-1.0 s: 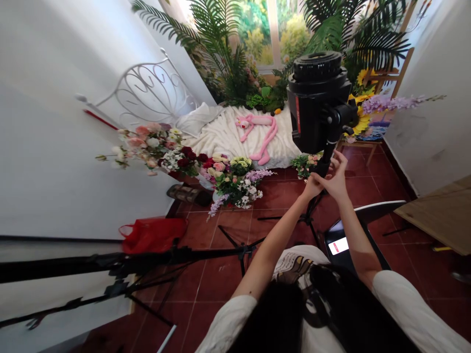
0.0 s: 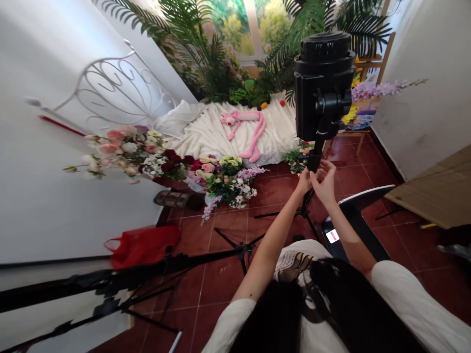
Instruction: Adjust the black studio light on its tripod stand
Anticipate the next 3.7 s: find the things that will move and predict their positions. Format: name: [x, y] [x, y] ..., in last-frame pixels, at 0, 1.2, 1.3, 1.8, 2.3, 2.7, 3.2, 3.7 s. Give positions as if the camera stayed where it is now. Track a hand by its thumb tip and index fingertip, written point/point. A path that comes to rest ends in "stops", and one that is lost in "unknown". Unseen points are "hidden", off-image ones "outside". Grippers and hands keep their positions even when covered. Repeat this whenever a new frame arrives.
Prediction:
right hand: [311, 172]/[319, 161] [312, 182]/[327, 189] [313, 180]/[326, 190] [318, 175]/[320, 191] [322, 190]/[325, 197] [316, 183]/[324, 190] [313, 183]/[324, 190] [309, 183]/[324, 189]

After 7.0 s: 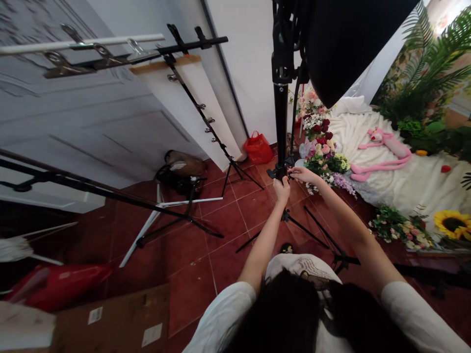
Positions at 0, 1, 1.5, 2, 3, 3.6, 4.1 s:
round reflector dish light on tripod stand: [281, 123] [283, 122] [282, 109] [281, 102] [279, 116] stops
right hand: [288, 175]/[288, 175] [272, 174]/[276, 172] [269, 162]/[274, 159] [272, 164]/[278, 146] [292, 174]/[288, 176] [288, 171]/[290, 172] [292, 172]/[287, 176]

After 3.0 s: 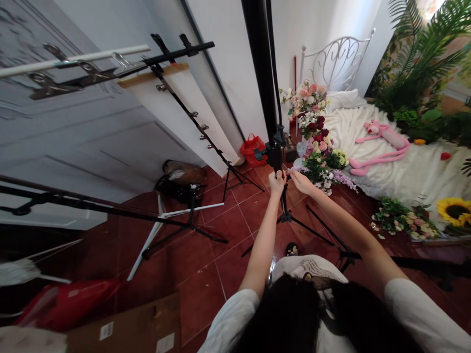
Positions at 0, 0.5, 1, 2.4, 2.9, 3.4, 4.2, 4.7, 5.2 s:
black studio light on tripod stand: [431, 267] [431, 267] [431, 267] [431, 267] [431, 267] outside outside outside outside
round reflector dish light on tripod stand: [270, 118] [271, 118] [272, 120] [275, 124] [272, 153] stops
left hand: [277, 171]/[285, 180] [277, 169]/[285, 179] [278, 169]/[285, 179] [286, 189]/[279, 185] [383, 226]/[381, 228] outside/[464, 273] outside/[453, 271] outside/[457, 275] outside/[464, 267]
right hand: [289, 174]/[286, 177] [285, 172]/[288, 172] [289, 173]/[285, 177] [322, 205]/[320, 206] [396, 251]/[391, 249] [442, 298]/[432, 294] [448, 275]/[430, 290] [455, 291]/[459, 307] [451, 247]/outside

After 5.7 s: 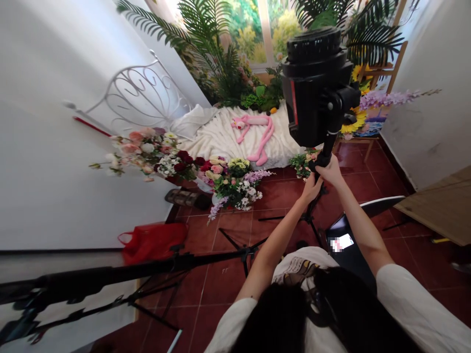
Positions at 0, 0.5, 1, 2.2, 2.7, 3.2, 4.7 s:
black studio light on tripod stand: [321, 101] [341, 78] [341, 80] [340, 81] [339, 81] [340, 84] [303, 196]
left hand: [325, 172]/[323, 172] [322, 171]/[325, 174] [322, 171]/[325, 175] [321, 171]/[324, 176] [322, 172]/[324, 178] [321, 172]/[324, 178] [184, 273]/[182, 277]
right hand: [311, 164]/[318, 158] [312, 141]/[318, 134] [323, 190]/[328, 186] [324, 187]/[327, 199] [320, 190]/[330, 197] [316, 189]/[330, 198] [274, 213]/[286, 216]

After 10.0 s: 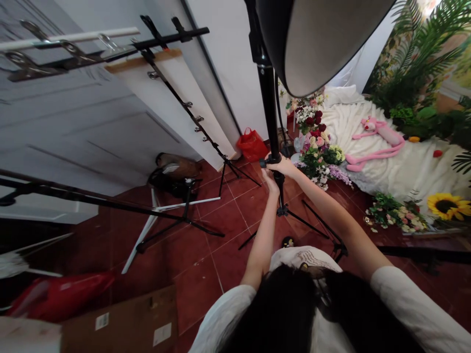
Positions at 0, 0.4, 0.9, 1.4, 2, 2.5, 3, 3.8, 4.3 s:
right hand: [263, 165]/[264, 161] [269, 170]/[273, 161] [286, 176]/[280, 167] [284, 164]/[279, 169] [281, 163]/[283, 162] [279, 165]/[282, 167] [286, 164]/[279, 172] [283, 164]/[289, 171] [317, 191]/[315, 192]

